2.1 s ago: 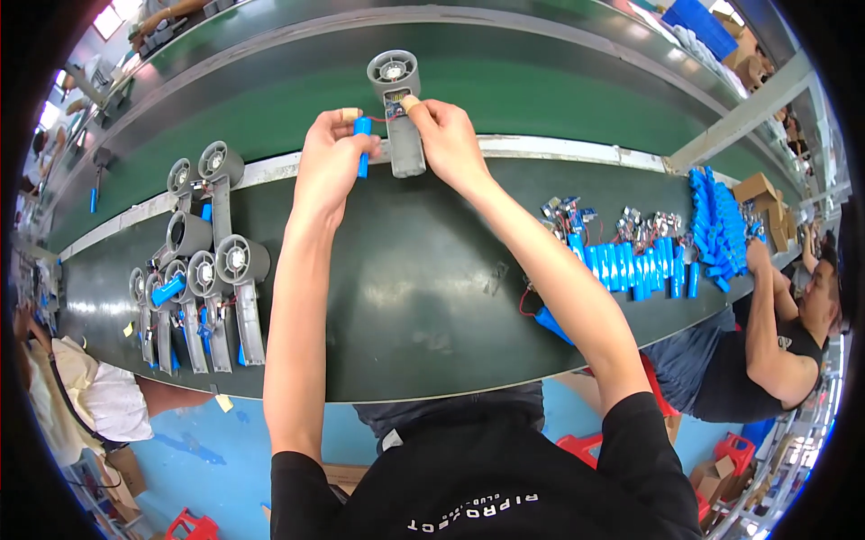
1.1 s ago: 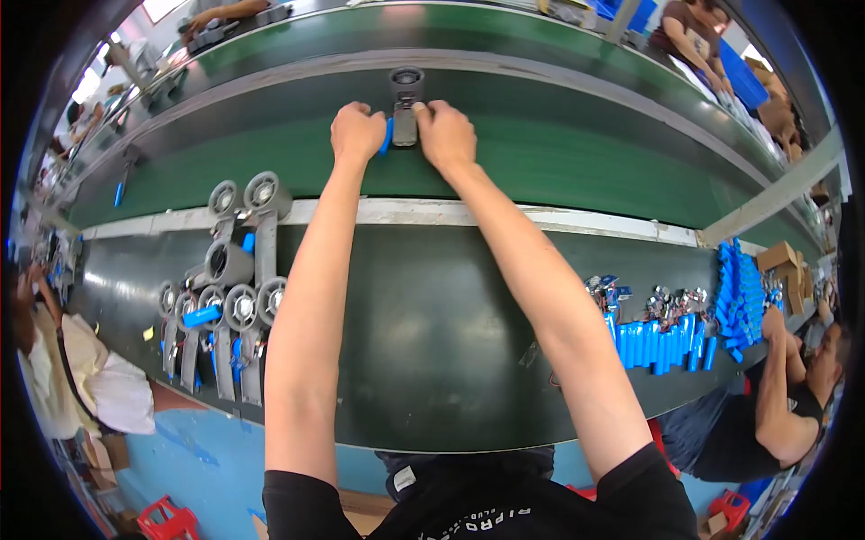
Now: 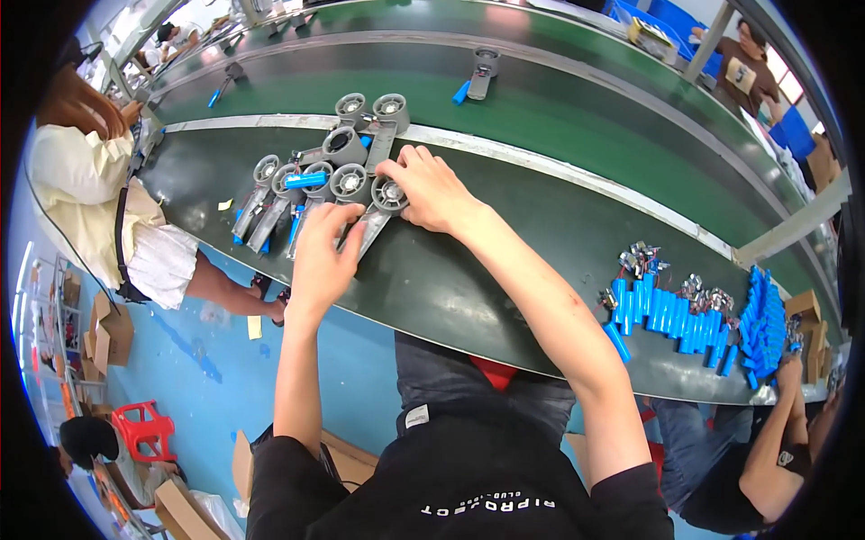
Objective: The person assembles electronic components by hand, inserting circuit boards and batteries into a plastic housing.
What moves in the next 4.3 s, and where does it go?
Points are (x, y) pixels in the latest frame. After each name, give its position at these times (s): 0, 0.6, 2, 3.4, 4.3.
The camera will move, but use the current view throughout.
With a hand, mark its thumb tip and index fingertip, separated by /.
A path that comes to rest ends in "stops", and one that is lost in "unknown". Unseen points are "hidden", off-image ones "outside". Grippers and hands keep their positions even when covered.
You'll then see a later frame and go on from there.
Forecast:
gray plastic fan housing: (381, 212) (540, 272) (547, 284) stops
blue battery with wired circuit board: (390, 273) (455, 292) (493, 332) (505, 329) (502, 325)
left hand: (367, 234)/(366, 219) (493, 291)/(498, 268) (528, 293)/(536, 311) (516, 324)/(525, 286) (518, 322)/(523, 290)
right hand: (417, 205)/(383, 172) (582, 256)/(545, 216) (537, 323)/(552, 296) (548, 318)/(551, 293) (551, 310)/(558, 294)

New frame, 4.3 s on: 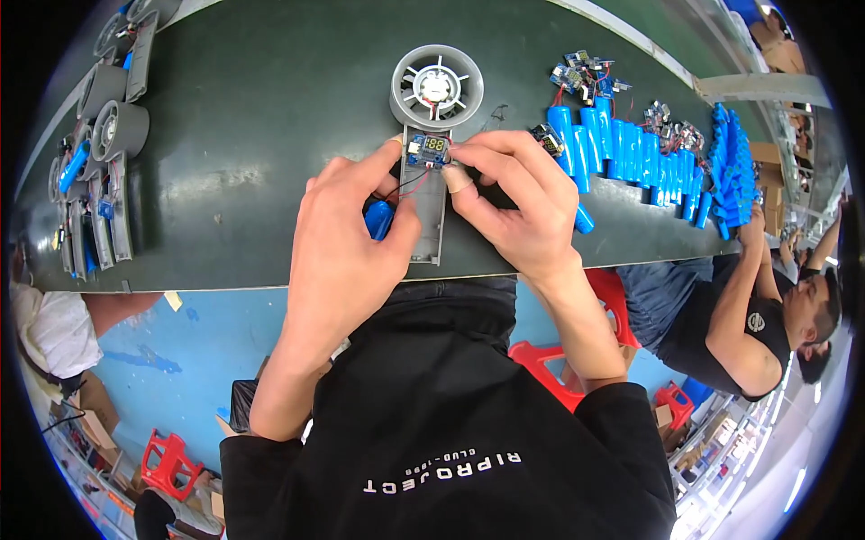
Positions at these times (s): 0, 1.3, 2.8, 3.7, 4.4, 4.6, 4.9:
blue battery with wired circuit board: (378, 219) (380, 220) (377, 214) (376, 214) (361, 255) (367, 241) (362, 238)
left hand: (401, 207)/(397, 151) (409, 206)/(404, 148) (400, 205)/(400, 152) (400, 205)/(403, 155) (423, 150)/(413, 153) (426, 147)/(417, 157) (418, 142)/(405, 165)
right hand: (453, 172)/(458, 146) (451, 189)/(456, 145) (454, 176)/(459, 153) (450, 171)/(450, 146) (447, 177)/(441, 143) (447, 174)/(450, 138) (435, 171)/(435, 144)

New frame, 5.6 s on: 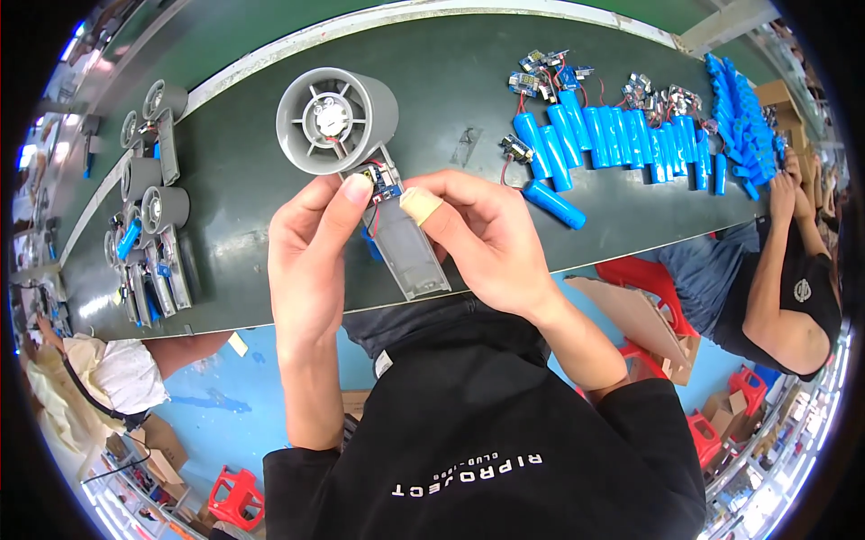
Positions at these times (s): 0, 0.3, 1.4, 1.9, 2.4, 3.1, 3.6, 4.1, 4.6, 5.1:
gray plastic fan housing: (365, 165) (370, 171) (365, 180) (366, 186) (376, 184) (361, 188) (345, 170) outside outside outside
blue battery with wired circuit board: (370, 243) (378, 246) hidden hidden (384, 246) hidden hidden (309, 89) outside outside
left hand: (350, 185)/(376, 165) (374, 196)/(386, 186) (340, 220)/(366, 190) (356, 215)/(374, 199) (369, 218)/(383, 223) (371, 212)/(377, 181) (354, 231)/(358, 169) (326, 80)/(320, 59) outside outside
right hand: (410, 208)/(394, 203) (406, 202)/(408, 203) (408, 211)/(403, 211) (409, 213)/(400, 213) (421, 199)/(410, 209) (398, 214)/(397, 209) (389, 205)/(393, 190) outside/(374, 27) outside outside

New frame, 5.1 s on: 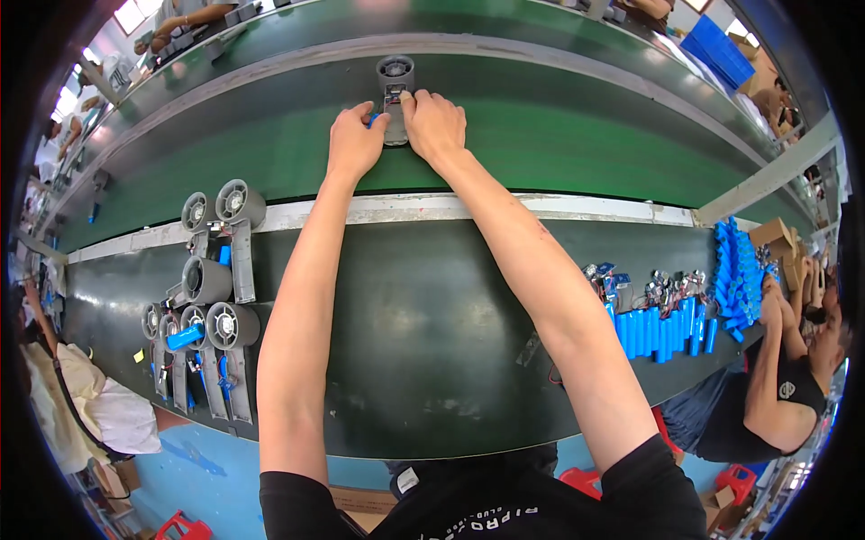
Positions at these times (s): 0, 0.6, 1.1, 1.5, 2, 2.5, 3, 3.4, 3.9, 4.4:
gray plastic fan housing: (396, 96) (316, 177) stops
gray plastic fan housing: (241, 227) (241, 227) (252, 215) (277, 197) (433, 298) (463, 370) (465, 379) stops
blue battery with wired circuit board: (373, 120) (296, 200) stops
blue battery with wired circuit board: (224, 255) (224, 255) (224, 255) (277, 250) (341, 334) (393, 397) (393, 421) (402, 424) (416, 426) (420, 424)
left hand: (386, 116)/(369, 104) (185, 188)/(184, 179) (187, 267)/(181, 247) (271, 269)/(258, 237) (354, 338)/(350, 308) (429, 387)/(420, 367) (428, 408)/(423, 389) (430, 409)/(438, 397) (435, 403)/(449, 392) (452, 414)/(454, 399)
right hand: (406, 95)/(418, 107) (383, 139)/(395, 132) (254, 235)/(268, 235) (294, 230)/(300, 200) (440, 337)/(437, 308) (470, 409)/(474, 382) (464, 400)/(470, 393) (468, 397)/(471, 390) (481, 404)/(485, 385) (471, 420)/(476, 392)

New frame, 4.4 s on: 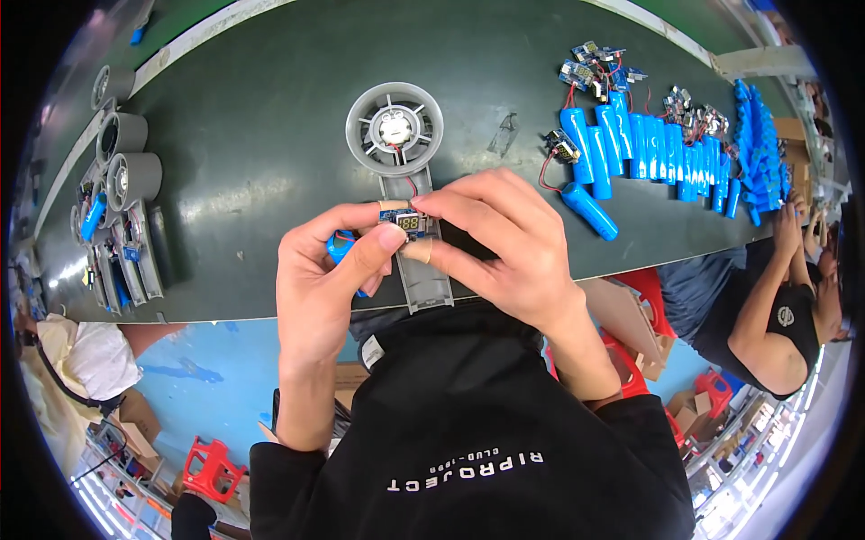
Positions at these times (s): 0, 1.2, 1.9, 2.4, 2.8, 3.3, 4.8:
gray plastic fan housing: (406, 181) (412, 170) (409, 168) (408, 168) (401, 170) (401, 172) (387, 175)
blue battery with wired circuit board: (345, 254) (374, 263) (371, 263) (369, 262) (362, 263) (361, 264) (336, 233)
left hand: (391, 233)/(396, 211) (415, 252)/(388, 197) (413, 247)/(390, 195) (412, 248)/(388, 192) (407, 250)/(383, 194) (406, 250)/(381, 198) (385, 185)/(386, 211)
right hand: (424, 245)/(424, 195) (441, 219)/(435, 176) (434, 213)/(441, 178) (430, 216)/(440, 180) (431, 217)/(435, 181) (432, 210)/(432, 178) (431, 214)/(425, 176)

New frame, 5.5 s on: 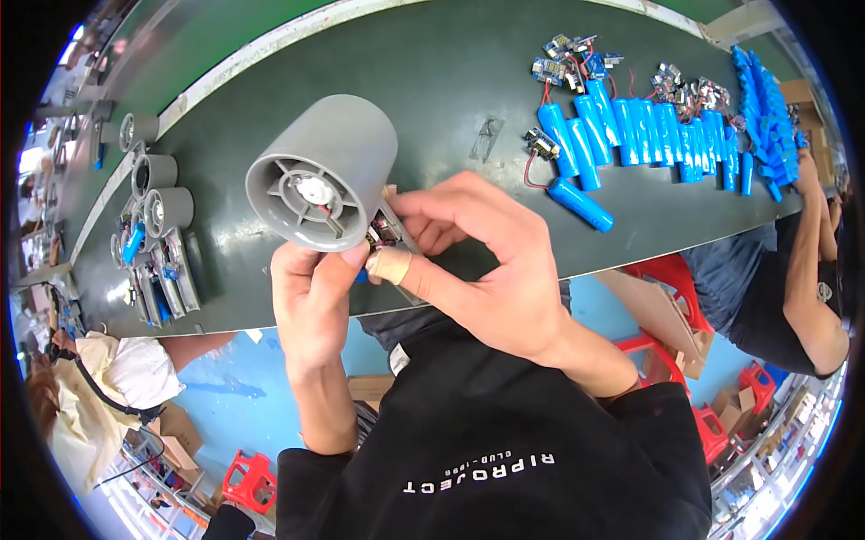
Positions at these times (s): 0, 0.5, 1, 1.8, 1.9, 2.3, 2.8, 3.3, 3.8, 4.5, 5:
gray plastic fan housing: (358, 213) (347, 212) (371, 150) outside outside (302, 34) (315, 38) (310, 60) (292, 66) (281, 91) (282, 93)
blue battery with wired circuit board: (362, 274) (351, 290) (326, 235) (253, 72) (251, 95) (250, 145) (235, 156) (235, 180) (242, 213) (234, 192) (247, 198)
left hand: (351, 246)/(372, 206) (332, 258)/(361, 227) (362, 228)/(380, 177) (298, 35)/(280, 16) (293, 55)/(272, 33) (296, 105)/(267, 68) (267, 124)/(242, 97) (283, 136)/(245, 142) (279, 167)/(236, 102) (265, 130)/(302, 112) (264, 132)/(295, 114)
right hand: (391, 263)/(394, 209) (373, 275)/(380, 215) (389, 169)/(375, 161) outside (293, 11)/(294, 9) (281, 65)/(289, 44) (278, 93)/(298, 39) (279, 106)/(305, 53) (267, 118)/(293, 78) (317, 166)/(305, 72) (323, 183)/(292, 71)

